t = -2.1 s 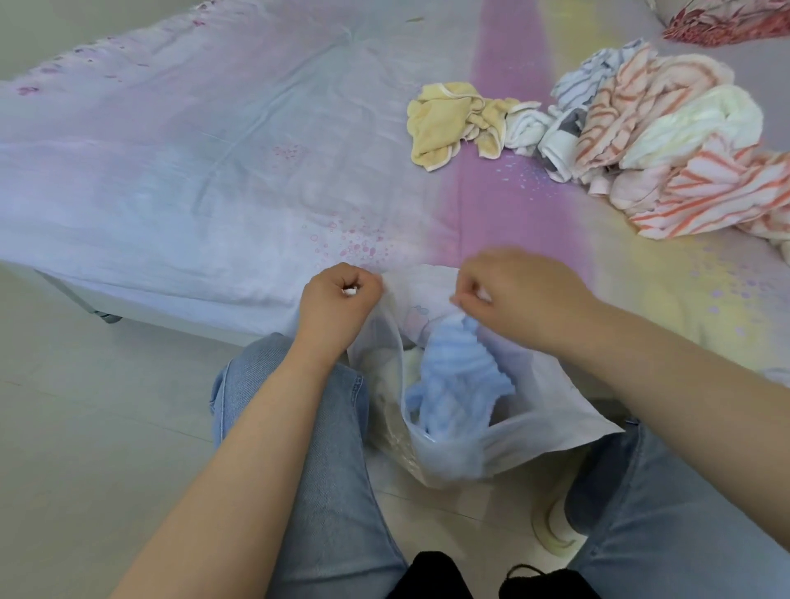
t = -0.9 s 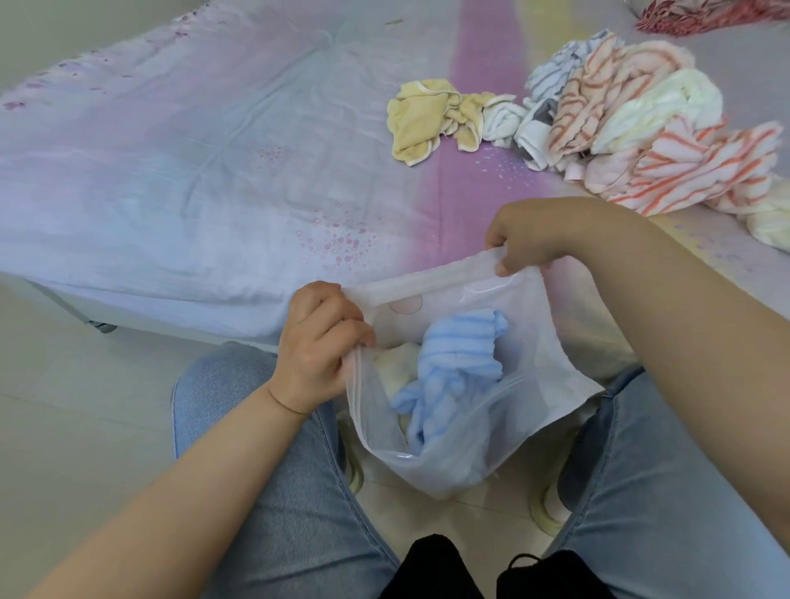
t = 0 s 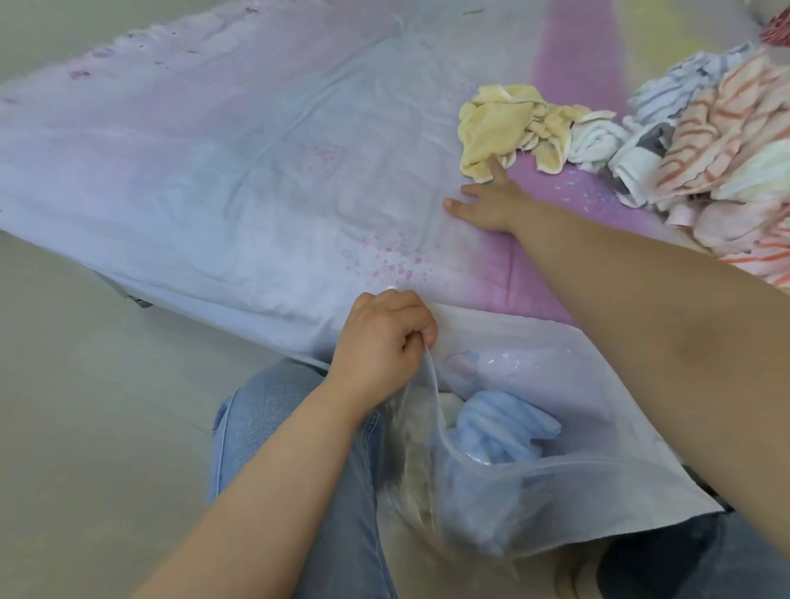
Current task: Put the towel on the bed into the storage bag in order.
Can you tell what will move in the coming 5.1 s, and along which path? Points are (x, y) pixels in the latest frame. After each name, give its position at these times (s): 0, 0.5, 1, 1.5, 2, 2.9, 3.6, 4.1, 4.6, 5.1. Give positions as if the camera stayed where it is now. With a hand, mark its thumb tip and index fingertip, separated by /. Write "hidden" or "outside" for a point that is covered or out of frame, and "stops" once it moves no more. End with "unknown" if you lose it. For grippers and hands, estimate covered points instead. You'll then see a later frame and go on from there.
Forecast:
translucent zip storage bag: (525, 432) (521, 431) (524, 437) (510, 482) (515, 497) (513, 468) (578, 472) (654, 498) (664, 488) (651, 508)
yellow towel with white trim: (512, 127) (497, 165) (490, 226) (477, 313) (475, 382) (504, 508) (703, 589) stops
white towel with red-orange stripes: (763, 257) (763, 257) (763, 257) (763, 257) (763, 257) (763, 257) (763, 257) (763, 257) outside (705, 359)
left hand: (404, 332)/(426, 345) (406, 324)/(428, 333) (394, 328)/(420, 334) (396, 319)/(410, 330) (419, 338)/(413, 345) (424, 311)/(394, 346) (473, 317)/(457, 363) (566, 345)/(555, 386) (576, 327)/(569, 365) (575, 335)/(577, 377)
right hand: (443, 206)/(462, 191) (462, 236)/(462, 229) (474, 252)/(488, 231) (484, 353)/(477, 302) (481, 393)/(487, 400) (459, 450)/(470, 458) (725, 423)/(704, 419) (770, 320)/outside outside (690, 364)/(731, 286)

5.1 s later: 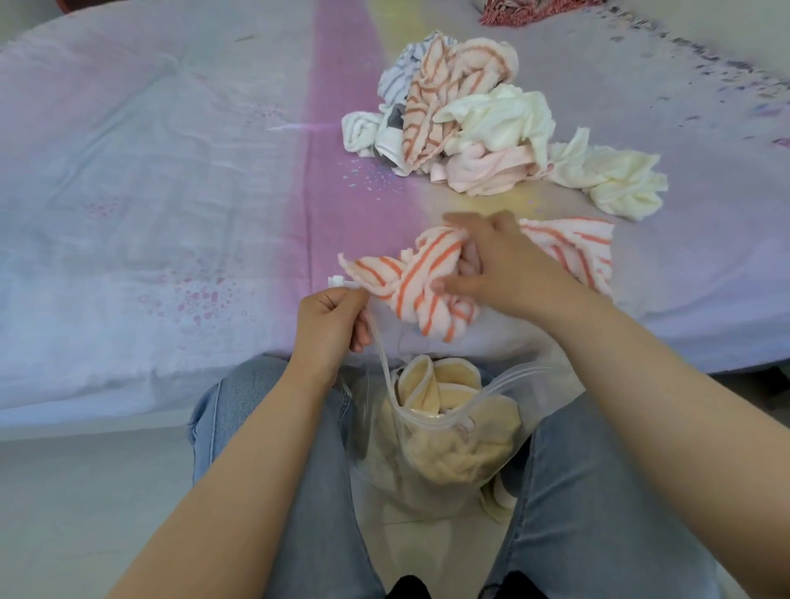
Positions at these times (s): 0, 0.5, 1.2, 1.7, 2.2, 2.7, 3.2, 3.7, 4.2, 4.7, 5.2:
translucent zip storage bag: (451, 401) (451, 398) (445, 395) (451, 388) (461, 391) (456, 392) (453, 406) (451, 391) (455, 386) stops
white towel with red-orange stripes: (444, 274) (460, 276) (451, 365) (454, 402) stops
small cream towel: (614, 177) (614, 177) (614, 177) (614, 177) (596, 170) (471, 243) (423, 340) (455, 433) (435, 412) stops
cream-white towel: (501, 120) (501, 120) (501, 120) (501, 120) (501, 120) (501, 120) (501, 120) (501, 120) (501, 120) (498, 113) (421, 202)
left hand: (361, 293)/(364, 325) (359, 287)/(360, 320) (367, 289)/(367, 323) (371, 288)/(370, 326) (376, 287)/(375, 323) (375, 289)/(374, 327) (374, 287)/(373, 324) (372, 289)/(367, 328) (371, 285)/(370, 320) stops
right hand: (436, 282)/(445, 215) (457, 265)/(463, 268) (493, 322)/(495, 334) (453, 293)/(460, 318) (602, 224)/(591, 213) (458, 277)/(481, 223) (449, 338)/(437, 335) (437, 404)/(448, 404) (440, 275)/(444, 290) (483, 138)/(532, 83) (458, 211)/(448, 200)

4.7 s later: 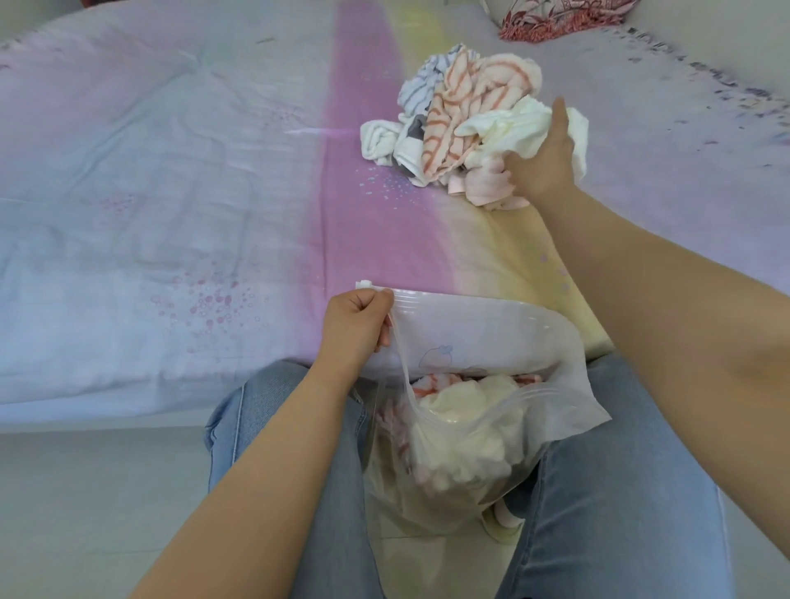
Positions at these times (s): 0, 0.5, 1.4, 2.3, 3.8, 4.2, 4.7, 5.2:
translucent zip storage bag: (475, 401) (473, 402) (479, 422) (476, 408) (474, 413) (468, 438) (456, 445) (457, 436)
cream-white towel: (521, 130) (442, 217) (460, 330) (449, 413) (449, 413) (449, 413) (449, 413) hidden
pale pink towel: (489, 184) (489, 184) (489, 184) (489, 184) (478, 278) (454, 330) (462, 347) (488, 377)
left hand: (385, 292)/(378, 325) (384, 295)/(380, 325) (381, 303)/(384, 334) (385, 309)/(373, 337) (379, 305)/(374, 330) (375, 303)/(371, 338) (381, 307)/(369, 339) (374, 306)/(373, 340)
right hand: (505, 154)/(558, 102) (481, 228)/(471, 215) (480, 269)/(491, 254) (471, 234)/(472, 243) (496, 216)/(491, 215) (456, 383)/(492, 384) (421, 336)/(412, 291) (441, 405)/(435, 406)

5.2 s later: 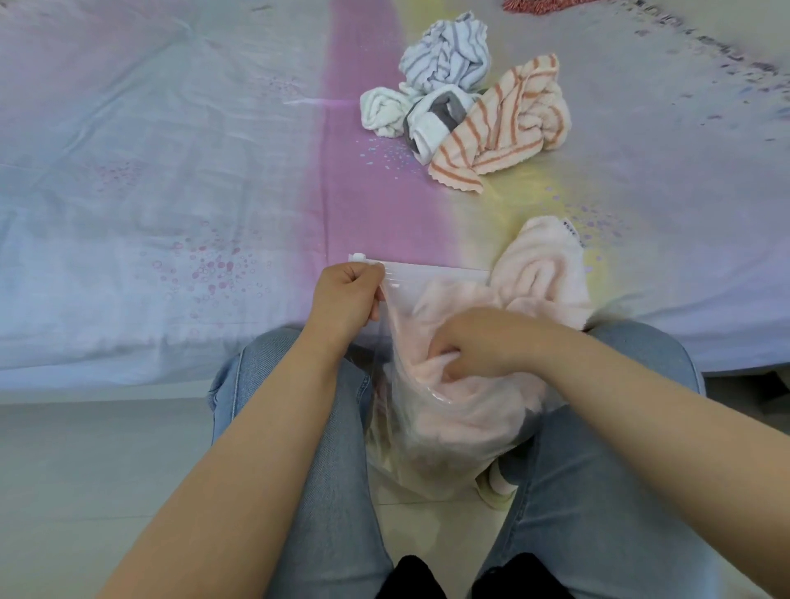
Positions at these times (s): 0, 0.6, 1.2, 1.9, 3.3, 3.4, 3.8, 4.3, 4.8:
translucent zip storage bag: (457, 395) (473, 394) (459, 389) (462, 386) (476, 367) (475, 365) (474, 369) (476, 386) (475, 391)
pale pink towel: (488, 340) (473, 363) (465, 420) (458, 440) stops
peach towel with orange stripes: (509, 124) (509, 124) (509, 124) (509, 124) (526, 165) (534, 161) (499, 174) (447, 301) (444, 307)
left hand: (376, 271)/(375, 302) (379, 278)/(373, 302) (387, 292)/(366, 321) (384, 290)/(374, 321) (371, 273)/(362, 298) (370, 271)/(362, 296) (373, 271)/(364, 298) (372, 275)/(367, 303) (384, 269)/(373, 303)
right hand: (441, 368)/(435, 369) (531, 295)/(524, 283) (468, 423)/(421, 394) (454, 277)/(448, 252) (486, 153)/(513, 106) (496, 186)/(527, 161) (495, 175)/(492, 162) (441, 277)/(440, 287) (475, 198)/(472, 193)

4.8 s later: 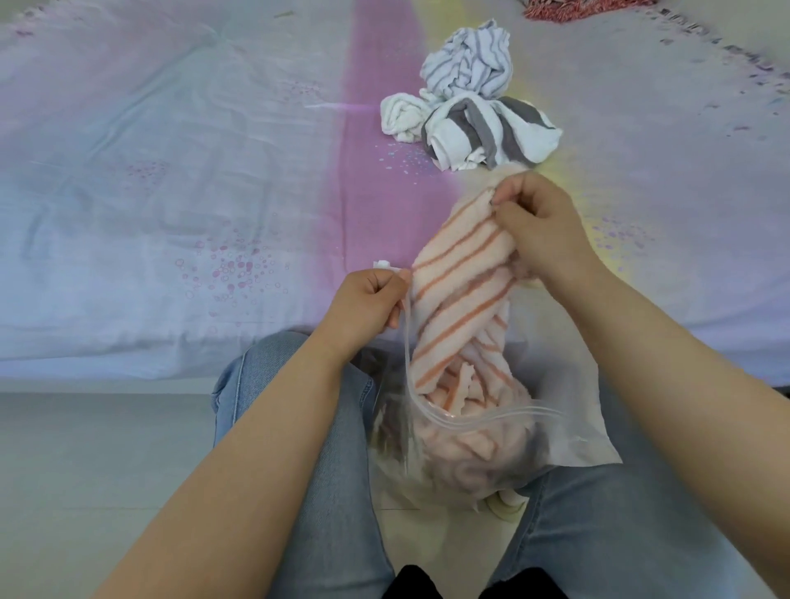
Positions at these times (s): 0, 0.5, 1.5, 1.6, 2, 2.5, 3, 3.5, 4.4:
translucent zip storage bag: (491, 401) (485, 391) (491, 381) (494, 382) (492, 384) (487, 388) (485, 386) (481, 389) (484, 414)
peach towel with orange stripes: (463, 315) (458, 387) (435, 383) stops
grey and white wide-striped towel: (488, 131) (488, 131) (488, 131) (488, 131) (482, 112) (493, 176) (465, 225) (447, 223) (471, 338)
left hand: (402, 274)/(391, 308) (402, 275)/(380, 306) (398, 275)/(377, 292) (396, 273)/(377, 289) (400, 270)/(390, 289) (397, 272)/(387, 296) (393, 272)/(385, 295) (387, 279)/(371, 299) (384, 283)/(370, 299)
right hand: (497, 206)/(495, 201) (450, 381)/(422, 353) (461, 186)/(454, 180) (467, 174)/(464, 166) (469, 161)/(473, 170) (454, 263)/(492, 266) (471, 180)/(534, 164) (450, 217)/(453, 186) (429, 248)/(470, 200)

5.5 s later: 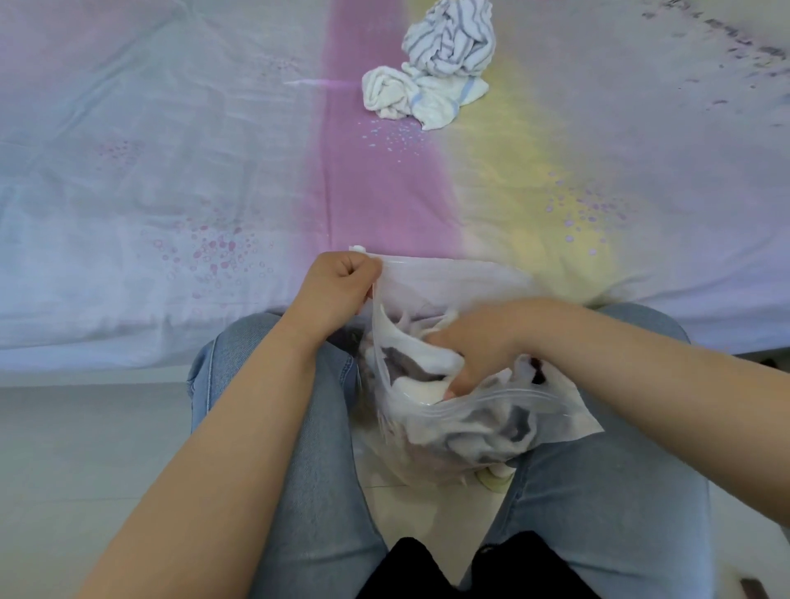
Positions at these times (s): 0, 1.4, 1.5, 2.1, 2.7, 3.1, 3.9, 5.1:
translucent zip storage bag: (469, 371) (460, 385) stops
white towel with light blue stripe: (420, 95) (420, 95) (420, 95) (420, 95) (392, 128) (391, 134) (375, 143) (416, 192)
white towel with thin purple stripes: (449, 37) (449, 37) (449, 37) (449, 37) (449, 37) (488, 70) (420, 180) (436, 330)
left hand: (375, 263)/(363, 288) (351, 227)/(343, 269) (350, 216)/(345, 251) (346, 166)/(350, 171) (371, 179)/(365, 160) (350, 180)/(360, 147) (341, 204)/(324, 176) (374, 288)/(363, 269)
right hand: (443, 408)/(421, 388) (405, 295)/(392, 300) (422, 235)/(409, 241) (403, 134)/(410, 118) (375, 145)/(369, 151) (434, 126)/(453, 109) (422, 228)/(418, 206) (435, 392)/(436, 389)

